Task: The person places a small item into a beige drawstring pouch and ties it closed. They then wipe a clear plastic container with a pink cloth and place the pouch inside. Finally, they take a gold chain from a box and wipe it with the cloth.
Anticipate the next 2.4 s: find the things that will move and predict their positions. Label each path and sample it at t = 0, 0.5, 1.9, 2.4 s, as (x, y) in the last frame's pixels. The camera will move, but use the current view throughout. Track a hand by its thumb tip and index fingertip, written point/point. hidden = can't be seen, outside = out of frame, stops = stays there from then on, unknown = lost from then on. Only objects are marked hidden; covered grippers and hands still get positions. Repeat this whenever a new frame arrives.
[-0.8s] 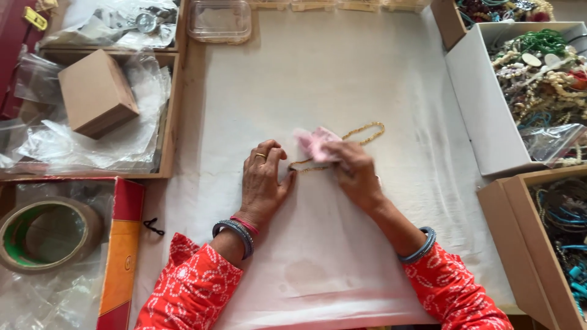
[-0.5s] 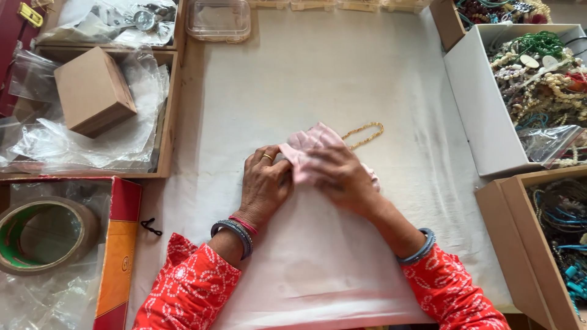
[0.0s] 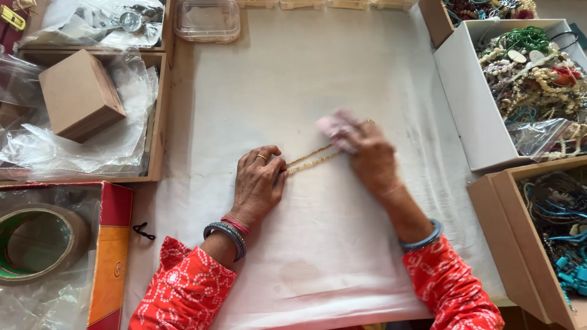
pink cloth: (340, 131) (320, 155) (315, 166) (383, 137)
gold chain: (326, 154) (353, 144) (337, 148) (321, 148)
left hand: (285, 174)/(282, 170) (283, 173)/(282, 164) (277, 169)/(279, 158) (275, 165)/(279, 159)
right hand: (340, 142)/(338, 132) (313, 175)/(301, 162) (321, 177)/(301, 166) (384, 134)/(377, 118)

